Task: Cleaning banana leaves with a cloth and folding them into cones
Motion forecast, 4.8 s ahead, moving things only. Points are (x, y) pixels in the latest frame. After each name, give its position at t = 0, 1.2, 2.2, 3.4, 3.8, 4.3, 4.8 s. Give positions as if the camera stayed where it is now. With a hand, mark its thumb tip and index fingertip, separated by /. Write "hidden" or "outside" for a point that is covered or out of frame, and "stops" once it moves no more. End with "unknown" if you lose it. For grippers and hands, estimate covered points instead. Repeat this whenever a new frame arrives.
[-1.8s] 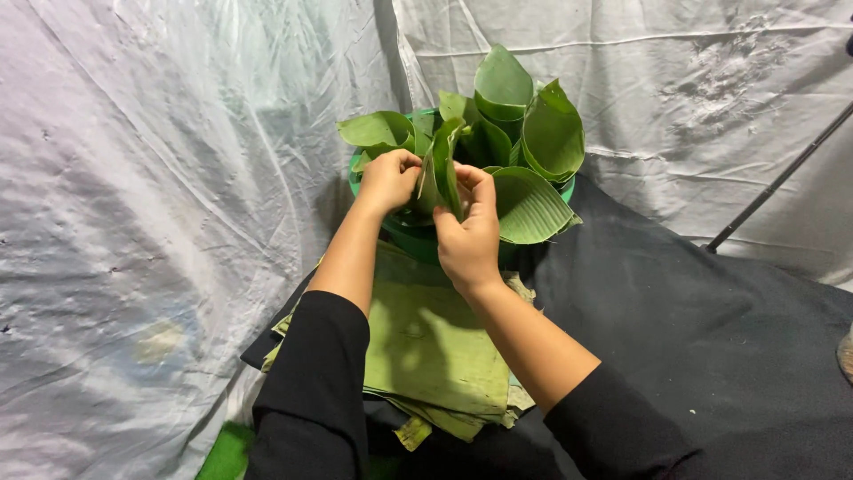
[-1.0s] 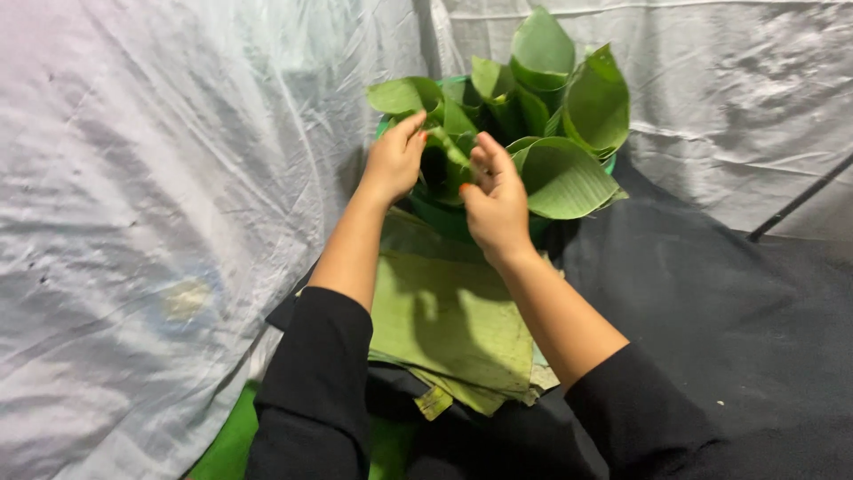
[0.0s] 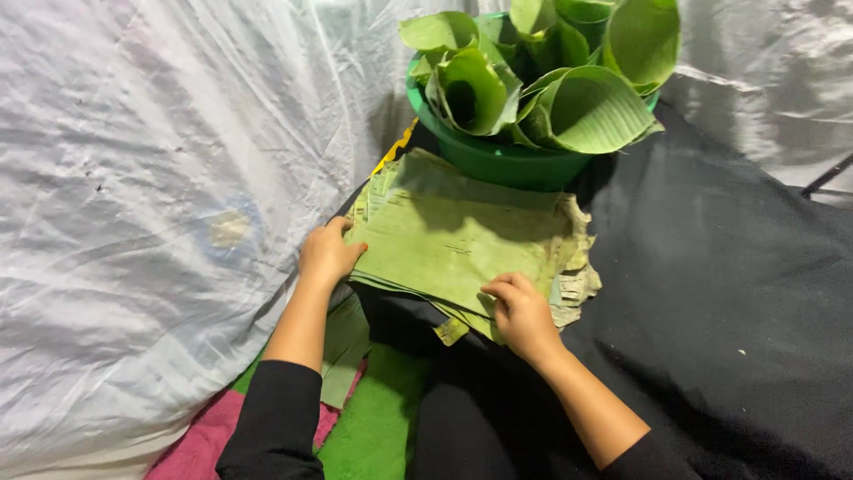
flat banana leaf with brown edge: (456, 248) (461, 260) (681, 303) (743, 339) stops
white checked cloth: hidden hidden outside outside (797, 363) outside (852, 336)
left hand: (365, 246)/(348, 229) (346, 285)/(344, 277) (540, 290)/(540, 282) (622, 314)/(632, 301) (642, 331)/(648, 305) (646, 334)/(652, 304) (634, 338)/(644, 303)
right hand: (498, 304)/(481, 293) (543, 290)/(538, 274) (793, 392)/(808, 367) outside (714, 355)/(719, 326) (808, 375)/(825, 352) (784, 324)/(797, 301)

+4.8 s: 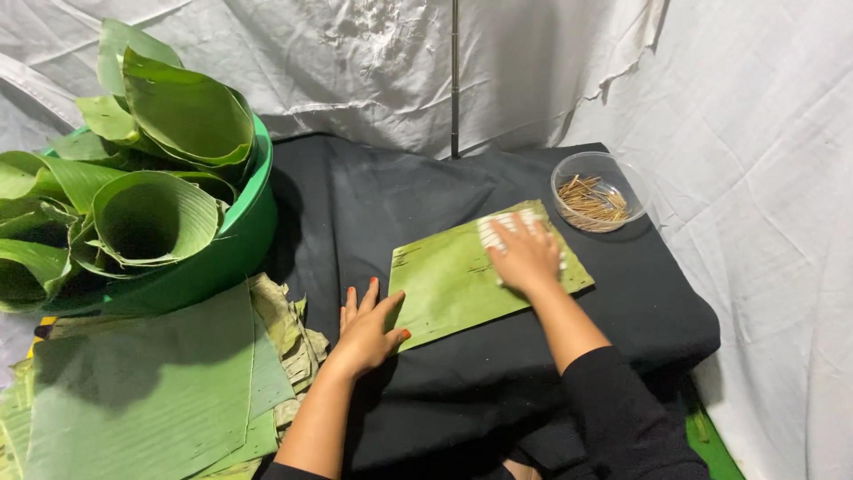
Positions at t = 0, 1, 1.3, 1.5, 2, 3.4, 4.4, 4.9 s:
white checked cloth: (516, 240) (500, 236) (500, 264) (530, 267) (566, 277) (522, 246) (485, 295) (557, 281)
right hand: (491, 249)/(492, 225) (469, 242)/(476, 221) (478, 277)/(472, 252) (501, 277)/(499, 250) (544, 285)/(536, 263) (492, 251)/(494, 229) (457, 312)/(452, 282) (529, 289)/(523, 263)

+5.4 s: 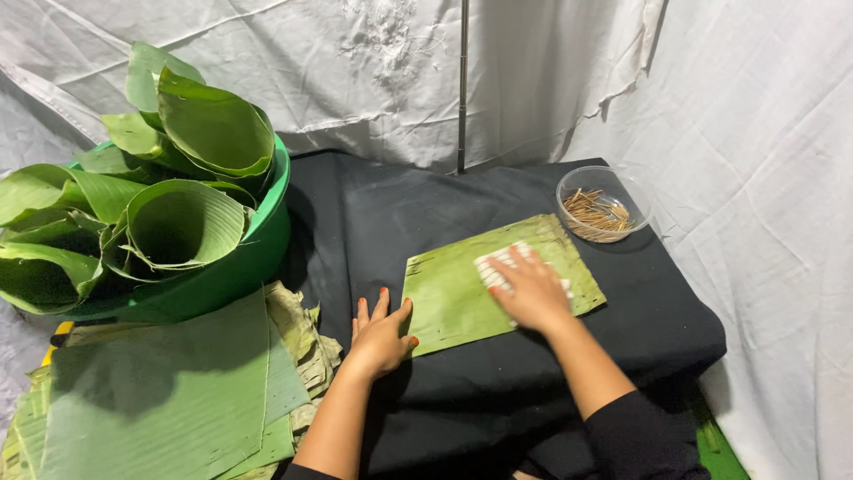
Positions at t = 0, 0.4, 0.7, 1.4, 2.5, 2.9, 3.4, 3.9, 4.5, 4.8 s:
white checked cloth: (518, 275) (501, 267) (530, 242) (493, 266) (570, 280) (504, 296) (508, 300) (501, 290) (430, 304) (416, 309)
left hand: (415, 340)/(408, 302) (416, 342)/(408, 305) (416, 343)/(406, 305) (416, 342)/(407, 304) (416, 342)/(407, 304) (416, 343)/(408, 304) (417, 341)/(409, 303) (558, 300)/(540, 274) (482, 313)/(473, 290) (477, 312)/(469, 292)
right hand: (494, 288)/(489, 263) (470, 280)/(470, 255) (503, 244)/(506, 222) (470, 277)/(464, 255) (541, 290)/(538, 262) (480, 299)/(476, 272) (580, 295)/(566, 276) stops

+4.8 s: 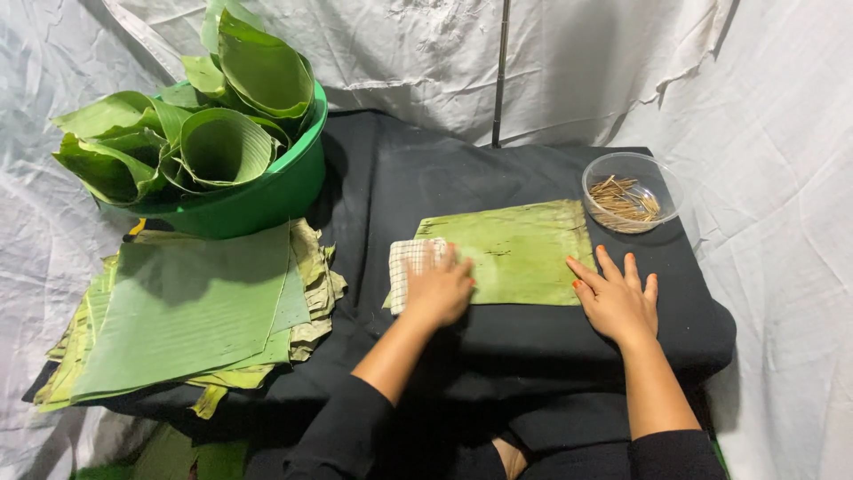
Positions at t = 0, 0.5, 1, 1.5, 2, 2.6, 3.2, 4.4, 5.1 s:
white checked cloth: (420, 272) (422, 270) (403, 245) (497, 256) (418, 250) (496, 249) (482, 237) (506, 254) (412, 254)
left hand: (472, 281)/(470, 264) (462, 281)/(439, 249) (423, 251)/(414, 229) (528, 273)/(518, 249) (442, 251)/(433, 237) (528, 263)/(517, 240) (505, 241)/(496, 223) (536, 263)/(522, 236) (445, 259)/(429, 238)

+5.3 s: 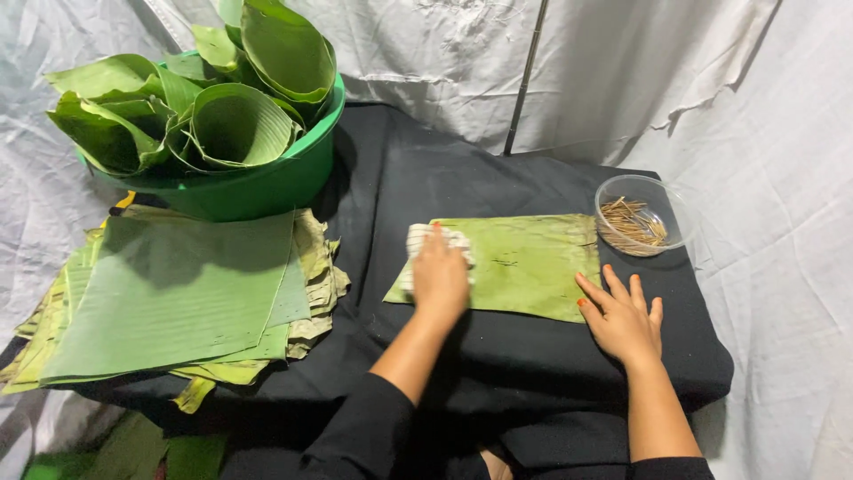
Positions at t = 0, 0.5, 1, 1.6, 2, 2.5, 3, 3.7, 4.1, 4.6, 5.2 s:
flat banana leaf with brown edge: (505, 263) (505, 263) (505, 263) (505, 263) (511, 266) (511, 266) (509, 271) (518, 291) (504, 280) stops
white checked cloth: (437, 255) (485, 263) (422, 236) (367, 245) (367, 245) (367, 245) (367, 245) (367, 245) (367, 245) (369, 237) (376, 221)
left hand: (461, 259)/(456, 248) (523, 288)/(511, 262) (439, 241)/(435, 227) (414, 315)/(422, 276) (398, 308)/(411, 292) (397, 282)/(403, 278) (391, 288)/(399, 286) (387, 230)/(393, 222) (400, 222)/(402, 223) (398, 229)/(388, 208) (373, 251)/(373, 209)
right hand: (585, 302)/(580, 277) (587, 301)/(582, 279) (596, 303)/(587, 278) (592, 300)/(585, 279) (598, 306)/(590, 281) (602, 324)/(595, 303) (587, 325)/(608, 283) (634, 264)/(643, 260) (582, 273)/(602, 248) (594, 278)/(591, 253) (590, 296)/(584, 278)

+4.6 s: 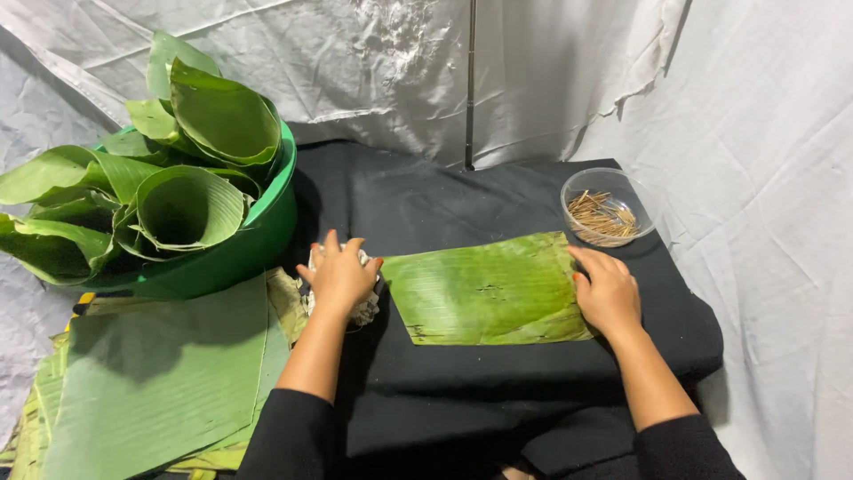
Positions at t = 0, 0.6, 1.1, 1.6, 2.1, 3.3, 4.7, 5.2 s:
white checked cloth: (345, 287) (349, 271) (485, 291) (454, 297) (482, 290) (439, 283) (482, 306) (448, 300)
left hand: (376, 264)/(361, 243) (353, 292)/(346, 249) (511, 316)/(480, 263) (489, 311)/(477, 286) (519, 307)/(512, 280) (470, 285)/(454, 262) (508, 316)/(500, 288) (481, 302)/(469, 278)
right hand: (577, 276)/(569, 252) (576, 294)/(567, 277) stops

